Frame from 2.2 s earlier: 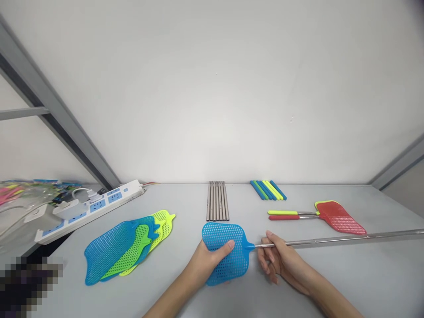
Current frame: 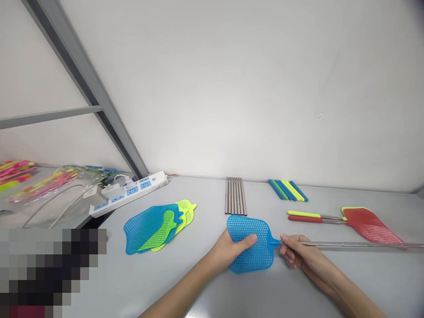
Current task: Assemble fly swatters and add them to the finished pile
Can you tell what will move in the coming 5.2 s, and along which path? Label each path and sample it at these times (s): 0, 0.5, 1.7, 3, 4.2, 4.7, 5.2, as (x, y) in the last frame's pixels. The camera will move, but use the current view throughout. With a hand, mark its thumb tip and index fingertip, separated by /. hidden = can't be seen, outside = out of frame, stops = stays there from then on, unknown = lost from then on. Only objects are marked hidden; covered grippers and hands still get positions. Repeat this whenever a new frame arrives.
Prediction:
left hand: (256, 236)/(258, 231) (255, 235)/(257, 231) (251, 234)/(258, 230) (252, 234)/(257, 228) (244, 222)/(245, 210) (246, 224)/(246, 211) (251, 231)/(261, 230)

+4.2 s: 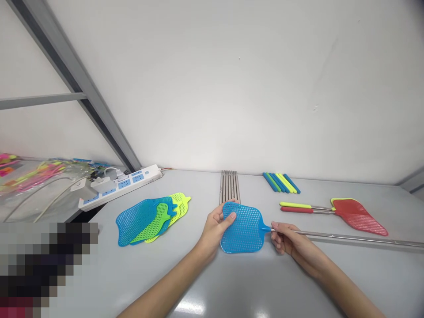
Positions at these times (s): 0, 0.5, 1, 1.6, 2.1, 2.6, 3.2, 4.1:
blue fly swatter with telescopic metal shaft: (284, 231) (286, 230) (286, 228) (286, 228) (285, 228) (285, 229) (281, 221) (281, 224)
left hand: (237, 213)/(238, 202) (238, 214)/(239, 203) (243, 222)/(253, 220) (246, 232)/(261, 247) (247, 232)/(256, 226) (247, 233)/(253, 224) (239, 215)/(242, 212) (242, 218)/(244, 216)
right hand: (275, 224)/(274, 239) (276, 223)/(276, 238) (275, 222)/(276, 238) (275, 222)/(276, 238) (274, 222)/(275, 236) (274, 223)/(275, 237) (292, 210)/(290, 230) (290, 212)/(293, 237)

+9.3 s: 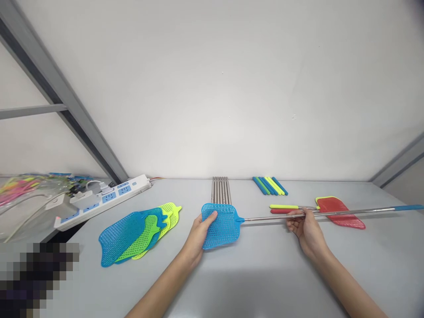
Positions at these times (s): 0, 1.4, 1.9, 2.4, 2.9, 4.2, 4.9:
left hand: (218, 212)/(222, 211) (218, 212)/(220, 210) (219, 214)/(217, 204) (219, 214)/(217, 204) (218, 214)/(217, 206) (221, 216)/(219, 208) (221, 216)/(217, 205)
right hand: (302, 209)/(292, 214) (301, 208)/(292, 213) (300, 209)/(302, 224) (299, 209)/(299, 223) (298, 210)/(299, 224) (294, 211)/(293, 228) (293, 212)/(293, 229)

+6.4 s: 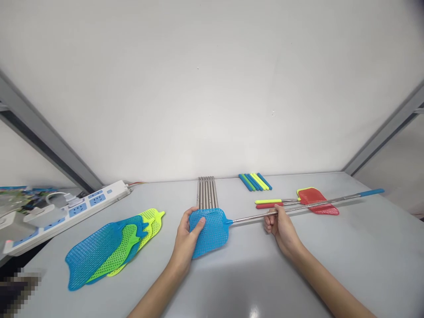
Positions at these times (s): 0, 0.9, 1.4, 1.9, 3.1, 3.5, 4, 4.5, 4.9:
blue fly swatter with telescopic metal shaft: (245, 219) (245, 219) (245, 219) (246, 219) (222, 227) (227, 242) (229, 245) (231, 248) (233, 247)
left hand: (204, 217)/(199, 209) (204, 217)/(199, 209) (203, 218)/(199, 209) (202, 217)/(199, 209) (210, 229)/(215, 231) (218, 246)/(214, 259) (221, 249)/(215, 263) (223, 252)/(216, 267) (225, 253)/(218, 269)
right hand: (275, 205)/(275, 220) (275, 205)/(275, 220) (274, 206)/(275, 221) (275, 206)/(275, 221) (257, 218)/(258, 238) (258, 216)/(263, 244) (256, 225)/(266, 250) (254, 227)/(264, 253) (253, 227)/(264, 254)

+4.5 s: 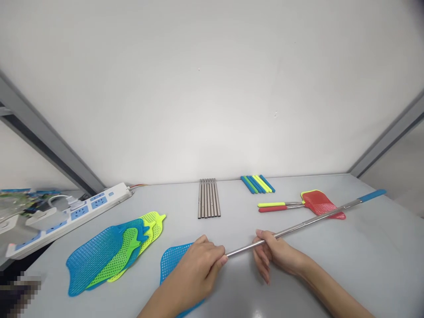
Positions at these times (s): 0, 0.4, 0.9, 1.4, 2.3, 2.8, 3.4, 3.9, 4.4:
blue fly swatter with telescopic metal shaft: (233, 254) (235, 253) (237, 254) (239, 255) (240, 251) (236, 249) (238, 253) (243, 257) (240, 258)
left hand: (225, 258)/(218, 274) (227, 259)/(220, 276) (228, 259)/(222, 277) (229, 261)/(224, 277) (233, 257)/(227, 269) (231, 254)/(225, 265) (232, 260)/(226, 273) (234, 264)/(230, 282) (231, 263)/(227, 281)
right hand: (257, 232)/(268, 260) (257, 232)/(268, 261) (256, 232)/(270, 260) (255, 231)/(268, 262) (253, 228)/(258, 255) (267, 215)/(267, 228) (292, 209)/(300, 219) (290, 212)/(301, 226) (287, 215)/(295, 230)

